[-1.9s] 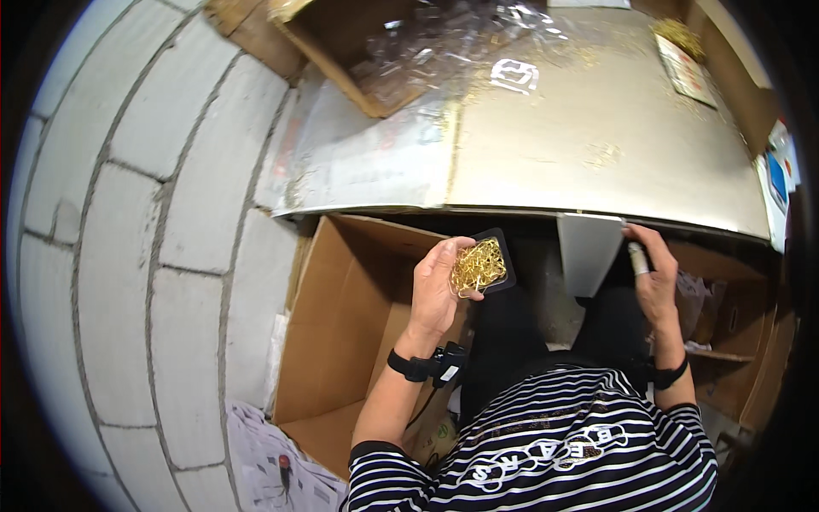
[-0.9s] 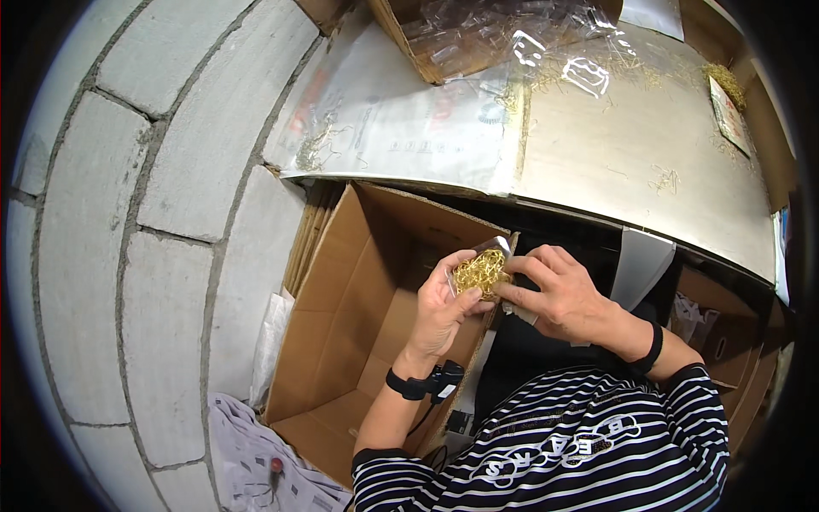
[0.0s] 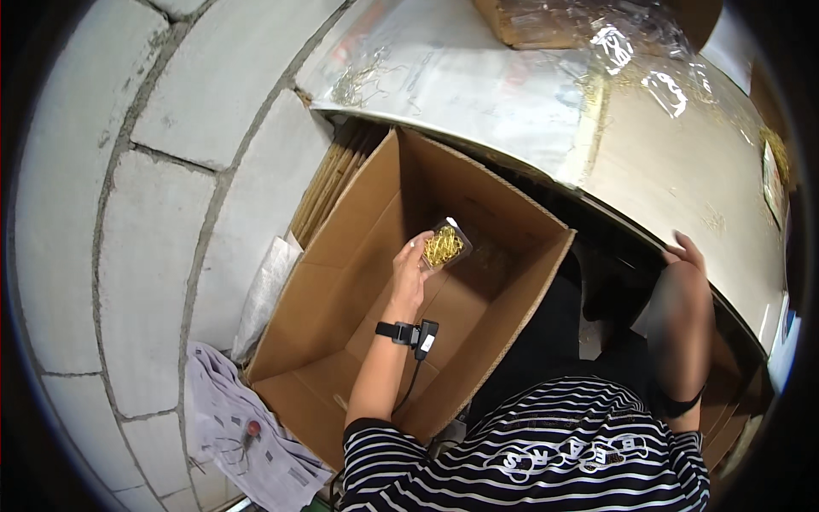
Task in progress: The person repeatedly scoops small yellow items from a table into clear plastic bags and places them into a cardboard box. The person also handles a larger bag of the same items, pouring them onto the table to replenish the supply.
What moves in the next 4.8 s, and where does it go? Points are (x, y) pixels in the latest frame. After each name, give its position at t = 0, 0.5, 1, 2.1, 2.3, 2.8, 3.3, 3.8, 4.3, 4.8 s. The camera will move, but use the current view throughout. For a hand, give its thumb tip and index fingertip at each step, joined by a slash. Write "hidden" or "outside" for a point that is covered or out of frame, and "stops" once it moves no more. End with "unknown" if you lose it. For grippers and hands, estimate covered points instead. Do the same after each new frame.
clear plastic case of gold pins: (444, 244) (485, 292) hidden hidden hidden hidden hidden hidden hidden hidden
clear plastic case of gold pins: (664, 92) (664, 92) (664, 92) (664, 92) (664, 92) (671, 127) (650, 292) (601, 333) (622, 339) (616, 334)
bunch of loose gold pins: hidden hidden hidden (723, 182) (713, 185) (705, 200) (704, 210) (697, 229) (630, 330) (630, 333)
left hand: (421, 240)/(432, 235) (475, 289)/(477, 284) (453, 276)/(458, 280) (661, 141)/(659, 139) (679, 122)/(682, 91) (673, 132)/(660, 97) (634, 256)/(644, 263) (597, 304)/(605, 314) (618, 308)/(632, 318) (612, 307)/(623, 317)
right hand: (670, 277)/(666, 255) (690, 293)/(686, 273) (746, 239)/(754, 227) (714, 200)/(717, 174) (716, 139)/(714, 119) (700, 203)/(708, 174) (685, 214)/(696, 188) (683, 211)/(690, 185) (699, 319)/(706, 302) (636, 350)/(638, 329)

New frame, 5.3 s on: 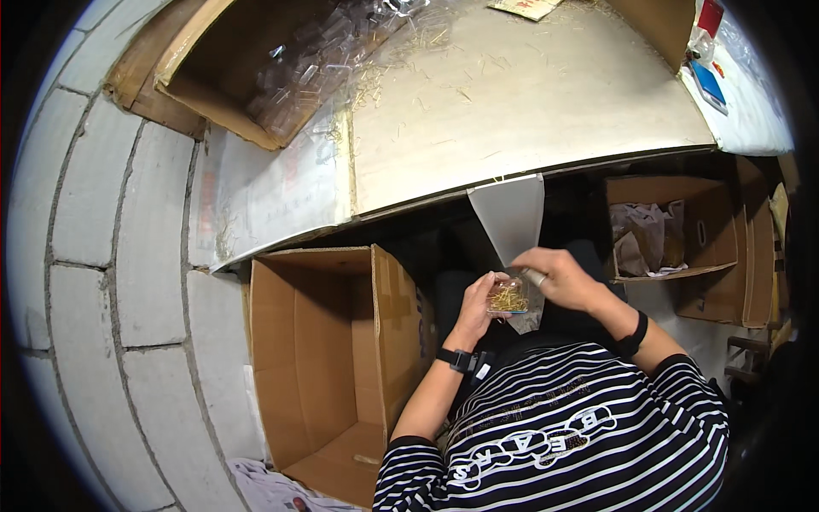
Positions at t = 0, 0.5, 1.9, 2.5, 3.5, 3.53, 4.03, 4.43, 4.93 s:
clear plastic case of gold pins: (508, 297) (487, 298) (462, 262) (459, 248) (457, 255) (459, 253) (464, 258) (470, 253) (475, 254)
left hand: (491, 274)/(507, 276) (463, 265)/(489, 262) (441, 249)/(454, 237) (441, 245)/(450, 234) (455, 263)/(450, 238) (454, 262)/(451, 238) (444, 254)/(450, 239) (437, 250)/(454, 239) (442, 247)/(461, 238)
right hand: (531, 274)/(517, 263) (499, 310)/(482, 286) (484, 277)/(463, 246) (477, 276)/(467, 268) (496, 264)/(466, 241) (497, 262)/(468, 236) (489, 270)/(468, 242) (498, 242)/(488, 221) (490, 246)/(480, 214)

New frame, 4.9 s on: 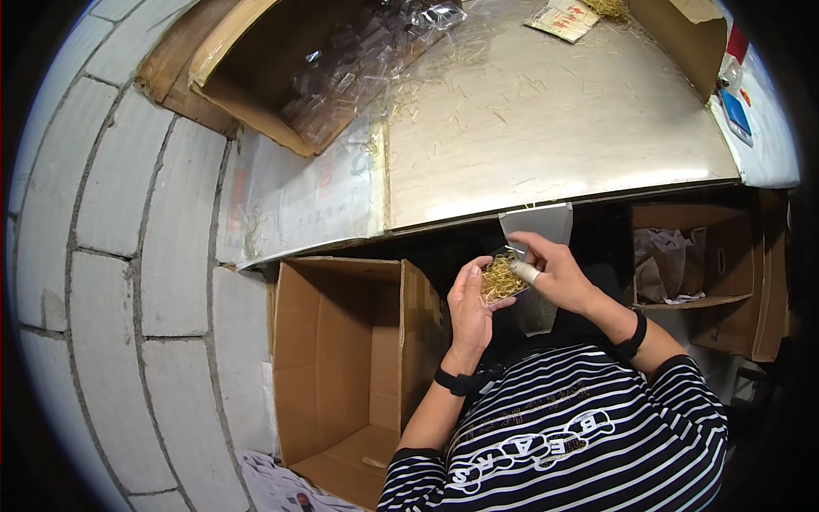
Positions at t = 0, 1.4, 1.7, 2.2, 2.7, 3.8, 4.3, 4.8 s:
clear plastic case of gold pins: (503, 278) (542, 300) (541, 298) (535, 317) (526, 293) (510, 274) (493, 268) (435, 271)
left hand: (471, 268)/(490, 259) (523, 275)/(539, 274) (523, 273)/(538, 272) (523, 296)/(535, 299) (509, 272)/(527, 270) (492, 263)/(504, 249) (476, 254)/(488, 243) (402, 271)/(419, 257)
right hand: (517, 270)/(511, 238) (522, 191)/(510, 167) (556, 266)/(543, 244) (579, 304)/(572, 289) (528, 327)/(522, 287) (531, 280)/(522, 248) (523, 286)/(501, 251) (499, 286)/(485, 260)

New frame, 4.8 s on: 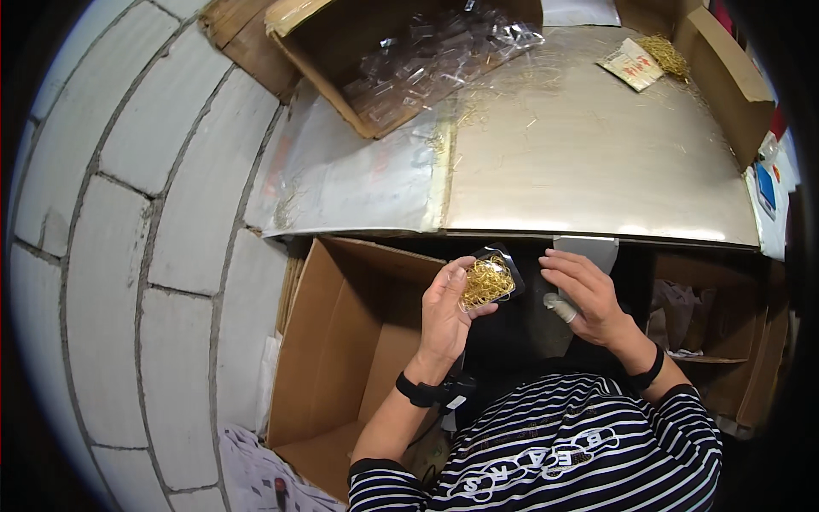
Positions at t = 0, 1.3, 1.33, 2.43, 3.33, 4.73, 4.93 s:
clear plastic case of gold pins: (489, 278) (480, 312) (480, 311) (436, 337) (439, 325) hidden hidden
bunch of loose gold pins: hidden hidden hidden hidden hidden (456, 118) (457, 135)
left hand: (459, 271)/(475, 261) (448, 292)/(475, 286) (446, 292)/(475, 285) (426, 332)/(428, 329) (460, 322)/(431, 321) (381, 304)/(386, 306) (398, 219)/(395, 206)
right hand: (549, 302)/(546, 275) (490, 304)/(482, 288) (490, 303)/(480, 284) (645, 210)/(639, 204) (640, 215)/(635, 209) (459, 115)/(462, 94) (457, 142)/(453, 119)

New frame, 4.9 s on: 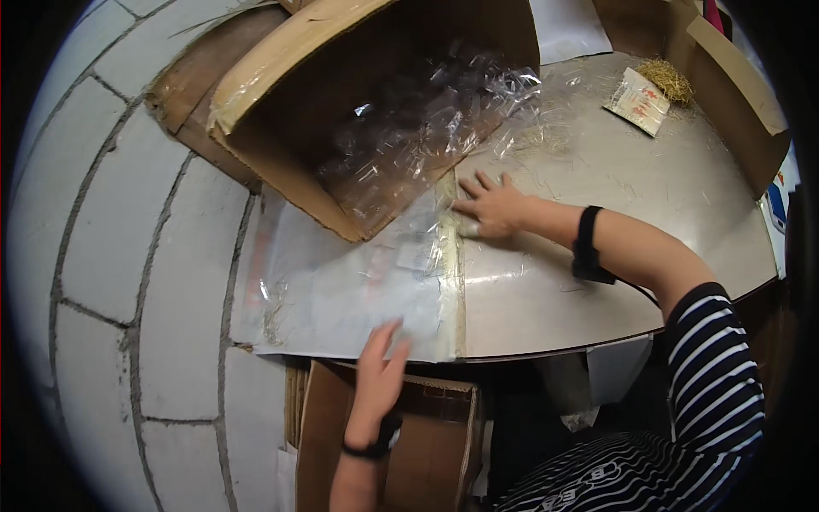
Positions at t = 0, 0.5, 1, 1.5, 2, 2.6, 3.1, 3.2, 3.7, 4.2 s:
clear plastic case of gold pins: hidden (539, 221) (541, 200) (535, 254) (536, 403) (538, 402) (545, 409) (553, 404) (581, 405) (591, 406)
bunch of loose gold pins: (458, 220) (568, 236) (589, 251) (573, 254) (601, 262) (601, 262) (601, 262) (614, 256) (627, 267) (593, 390)
left hand: (405, 343)/(400, 324) (578, 289)/(557, 245) (560, 227)/(555, 191) (533, 236)/(522, 208) (490, 401)/(530, 381) (518, 401)/(531, 387) (526, 400)/(542, 390) (531, 395)/(547, 389) (573, 377)/(588, 381) (575, 381)/(595, 383)
right hand: (461, 232)/(451, 199) (598, 271)/(576, 245) (628, 214)/(635, 182) (588, 256)/(584, 221) (573, 223)/(567, 220) (519, 227)/(525, 227) (497, 297)/(482, 285) (554, 299)/(534, 277) (613, 264)/(608, 236) (630, 382)/(622, 367)

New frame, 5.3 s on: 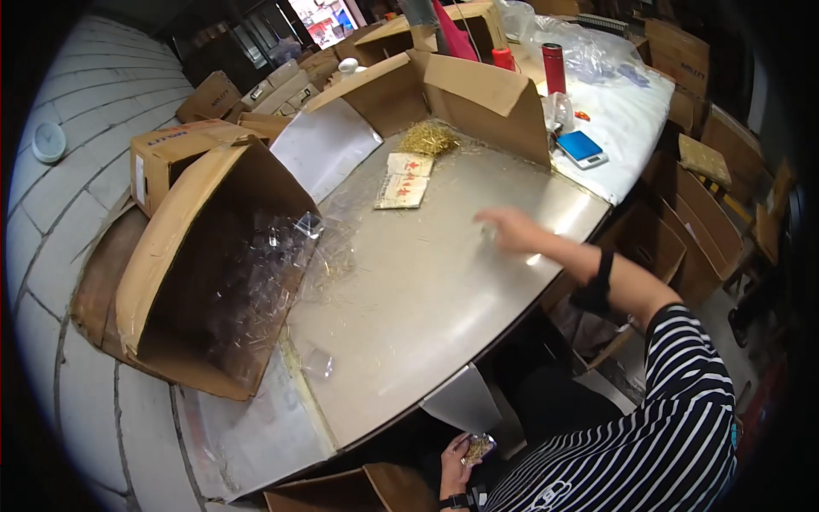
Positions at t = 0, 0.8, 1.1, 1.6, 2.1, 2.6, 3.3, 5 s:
clear plastic case of gold pins: (477, 449) (464, 448) (469, 447) (493, 434) (502, 428) (508, 439) (480, 448) (350, 349)
left hand: (466, 442)/(471, 434) (450, 441)/(460, 438) (448, 440)/(460, 435) (463, 421)/(479, 415) (469, 419)/(487, 409) (480, 427)/(503, 424) (462, 446)/(469, 433) (350, 350)/(336, 323)
right hand: (490, 235)/(474, 218) (468, 233)/(439, 223) (467, 226)/(469, 203) (409, 353)/(396, 335) (448, 395)/(421, 378) (523, 409)/(507, 404) (513, 457)/(486, 456) (461, 315)/(454, 306)

